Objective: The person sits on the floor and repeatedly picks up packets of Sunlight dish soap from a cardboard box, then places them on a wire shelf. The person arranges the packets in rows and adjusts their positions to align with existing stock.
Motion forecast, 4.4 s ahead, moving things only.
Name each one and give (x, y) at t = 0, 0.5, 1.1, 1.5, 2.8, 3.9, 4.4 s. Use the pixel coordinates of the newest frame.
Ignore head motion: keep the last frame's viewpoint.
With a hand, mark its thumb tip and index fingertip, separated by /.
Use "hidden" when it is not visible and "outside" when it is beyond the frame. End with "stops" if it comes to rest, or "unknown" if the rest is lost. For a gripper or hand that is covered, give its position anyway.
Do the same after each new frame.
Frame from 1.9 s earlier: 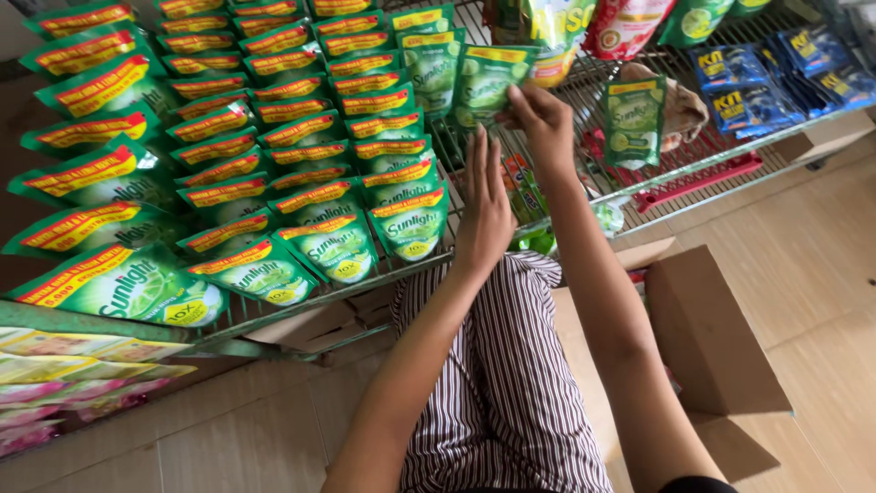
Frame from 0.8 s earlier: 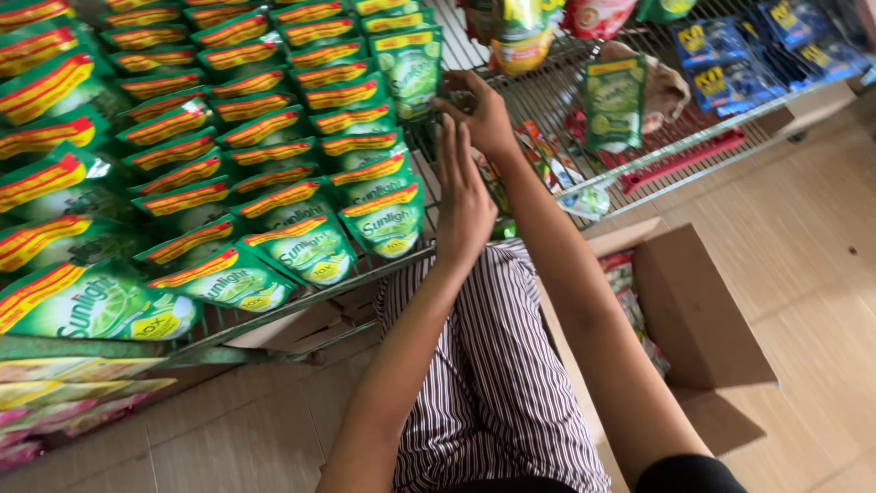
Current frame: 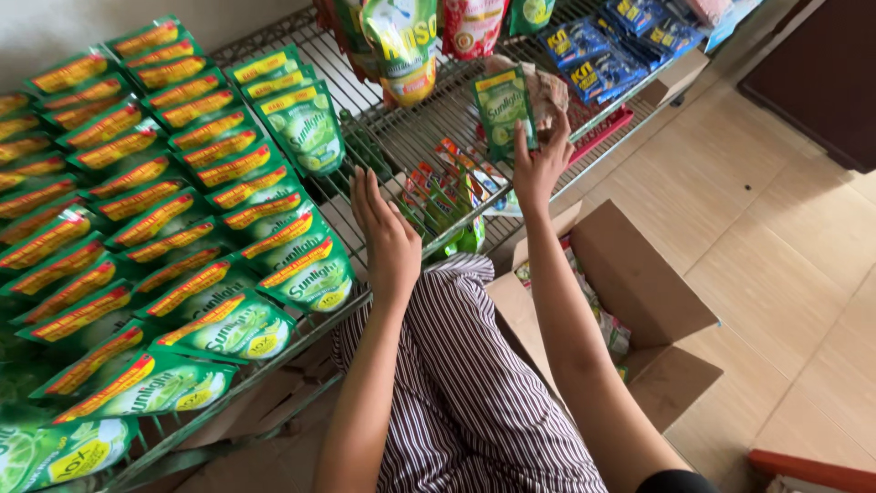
small green Sunlight dish soap pouch: (504, 112) (502, 117) (409, 267) (395, 269) (389, 258) (414, 244) (322, 158)
left hand: (390, 205)/(367, 172) (411, 201)/(400, 179) (398, 283)/(414, 292) (388, 289)/(408, 290) (386, 276)/(400, 267) (385, 253)/(387, 232) (364, 254)/(325, 225)
right hand: (518, 125)/(559, 106) (506, 159)/(518, 147) (449, 257)/(443, 245) (439, 281)/(432, 257) (444, 282)/(438, 257) (443, 248)/(434, 247) (355, 154)/(350, 160)

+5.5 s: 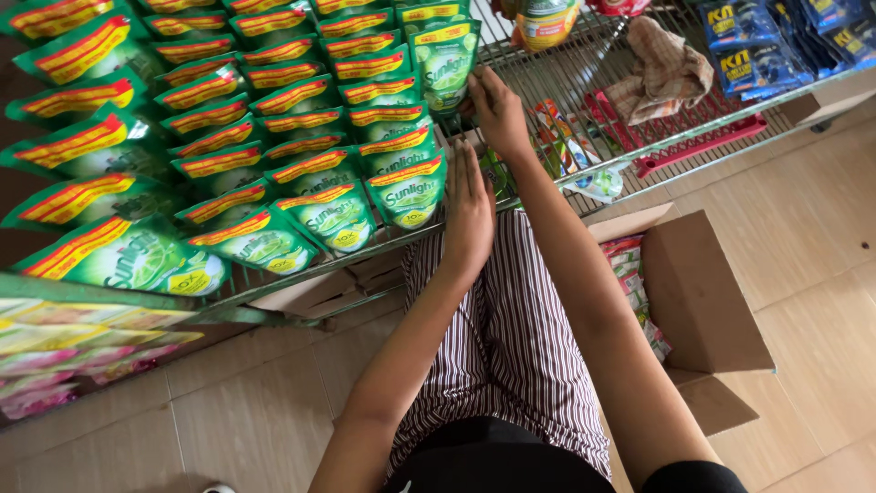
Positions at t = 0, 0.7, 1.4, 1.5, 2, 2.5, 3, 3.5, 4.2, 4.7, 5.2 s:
small green Sunlight dish soap pouch: (445, 66) (450, 59) (413, 77) stops
small green Sunlight dish soap pouch: hidden hidden hidden hidden hidden hidden hidden hidden (644, 363) (671, 281) (650, 256)
left hand: (485, 183)/(466, 145) (485, 180)/(467, 143) (381, 250)/(339, 203) (379, 253)/(337, 208) (381, 271)/(340, 225) (323, 322)/(271, 283) (427, 294)/(403, 248) (635, 244)/(645, 205) (639, 280)/(647, 263) (672, 289)/(666, 277) (660, 263)/(651, 254)
right hand: (471, 82)/(467, 79) (468, 87)/(471, 71) (373, 241)/(384, 186) (373, 248)/(381, 193) (367, 265)/(370, 209) (310, 318)/(294, 269) (409, 286)/(411, 235) (662, 303)/(686, 285) (654, 367)/(662, 356) (719, 298)/(733, 288) (604, 346)/(591, 314)

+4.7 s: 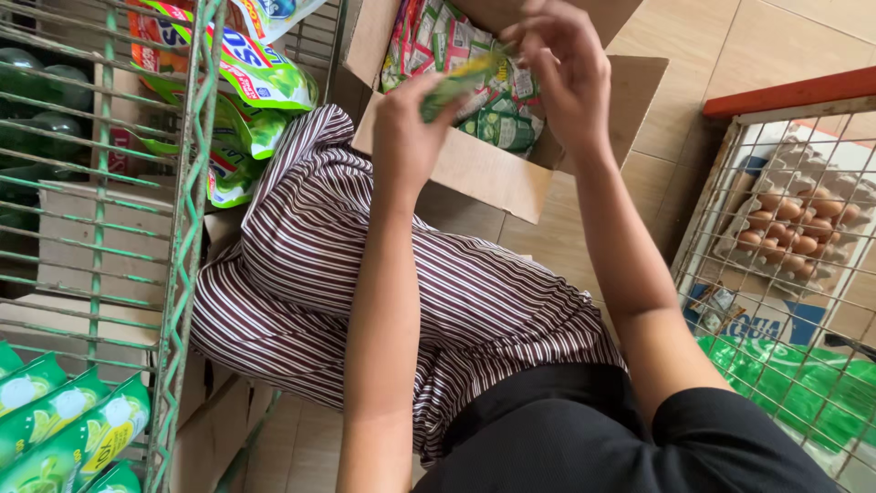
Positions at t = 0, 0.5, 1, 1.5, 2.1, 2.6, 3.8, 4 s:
small green Sunlight dish soap pouch: (463, 85) (413, 76) (409, 69) (344, 91) outside outside outside outside
small green Sunlight dish soap pouch: hidden hidden (499, 132) (540, 116) (370, 102) outside outside outside
small green Sunlight dish soap pouch: hidden hidden hidden (554, 107) (399, 65) outside outside outside
left hand: (470, 95)/(454, 82) (430, 79)/(413, 73) (426, 75)/(411, 68) (352, 76)/(340, 73) (250, 300)/(225, 280) outside/(60, 482) outside outside/(138, 466)
right hand: (526, 56)/(529, 31) (494, 142)/(459, 122) (515, 124)/(501, 116) (566, 107)/(574, 105) outside (200, 60)/(82, 41) (210, 475)/(203, 456) (203, 468)/(191, 457)

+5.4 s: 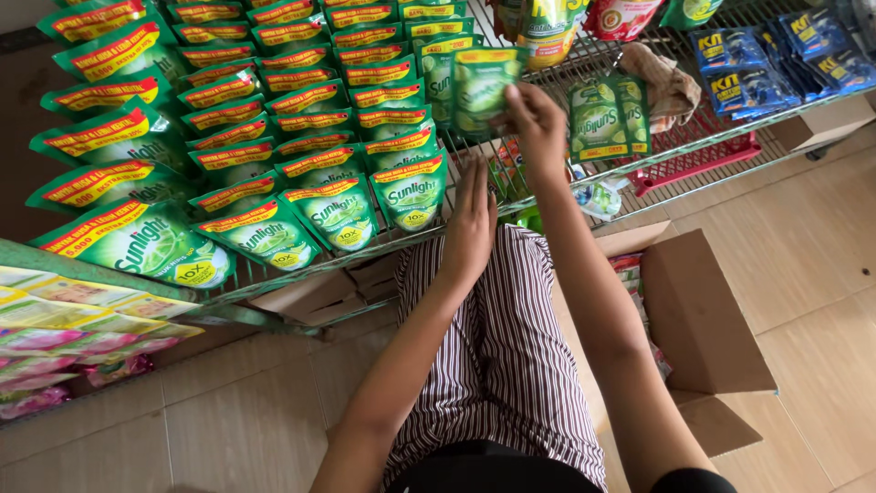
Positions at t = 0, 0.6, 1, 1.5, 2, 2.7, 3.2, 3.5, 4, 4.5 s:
small green Sunlight dish soap pouch: (486, 92) (459, 97) (468, 86) stops
small green Sunlight dish soap pouch: (595, 120) (595, 120) (623, 104) (633, 110) (610, 187) (555, 162) (562, 177) (573, 192) (565, 194) (467, 106)
left hand: (493, 194)/(480, 156) (495, 195)/(476, 159) (506, 195)/(488, 156) (511, 195)/(497, 156) (546, 229)/(554, 215) (507, 213)/(513, 209) (505, 222)/(511, 223) (511, 227)/(517, 222) (500, 219)/(494, 184) (497, 218)/(490, 201)
right hand: (510, 90)/(500, 94) (479, 98)/(474, 97) (600, 108)/(614, 92) (653, 113)/(663, 112) (613, 142)/(640, 115) (561, 231)/(554, 239) (565, 241)/(560, 243) (580, 231)/(580, 213) (585, 201)/(573, 200) (493, 118)/(485, 117)

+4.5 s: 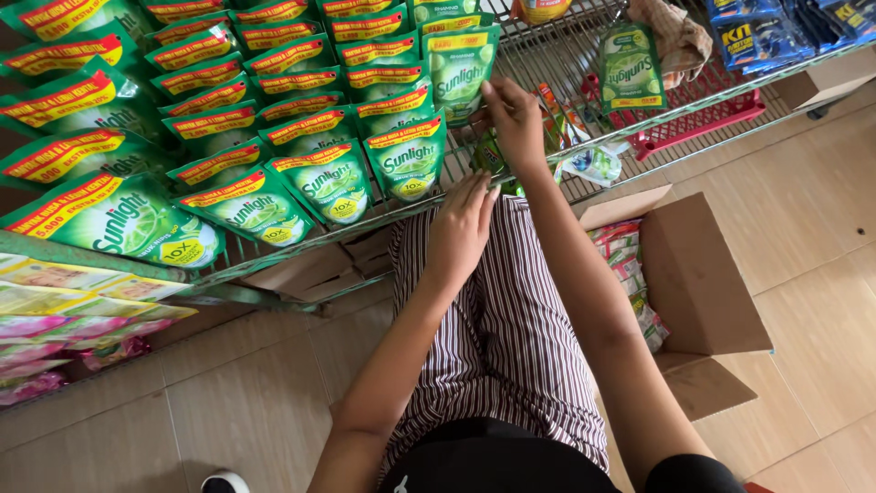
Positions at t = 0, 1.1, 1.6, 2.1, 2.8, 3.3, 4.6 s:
small green Sunlight dish soap pouch: (630, 67) (630, 67) (637, 160) (603, 175) (552, 138) (514, 131) (467, 90)
left hand: (494, 193)/(486, 176) (520, 187)/(516, 164) (544, 204)/(533, 165) (533, 219)/(536, 208) (512, 200)/(513, 197) (476, 193)/(478, 187) (481, 207)/(491, 193)
right hand: (487, 86)/(478, 85) (665, 94)/(701, 95) (661, 109)/(671, 95) (658, 151)/(714, 119) (572, 195)/(555, 201) (621, 194)/(613, 189) (496, 107)/(491, 106)

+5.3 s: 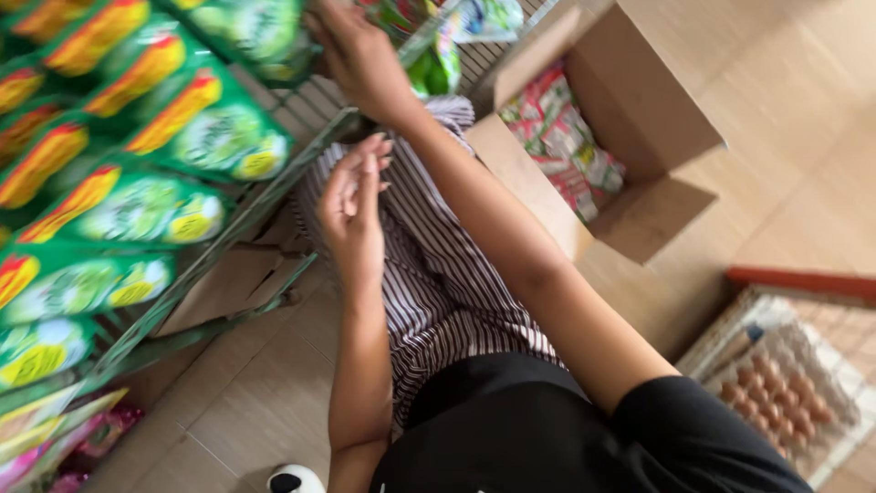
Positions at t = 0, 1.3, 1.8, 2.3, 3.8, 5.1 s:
brown cardboard box: (589, 137) (573, 133) (569, 139) (583, 119) (615, 65) (658, 27)
left hand: (369, 165)/(375, 142) (496, 98)/(499, 84) (505, 131)/(498, 121) (531, 96)/(514, 61) (562, 119)/(591, 59) (606, 61)/(625, 32)
right hand: (315, 31)/(313, 12) (605, 211)/(605, 204) (546, 252)/(578, 202) (604, 205)/(634, 178) (624, 115)/(652, 99) (667, 81)/(683, 70)

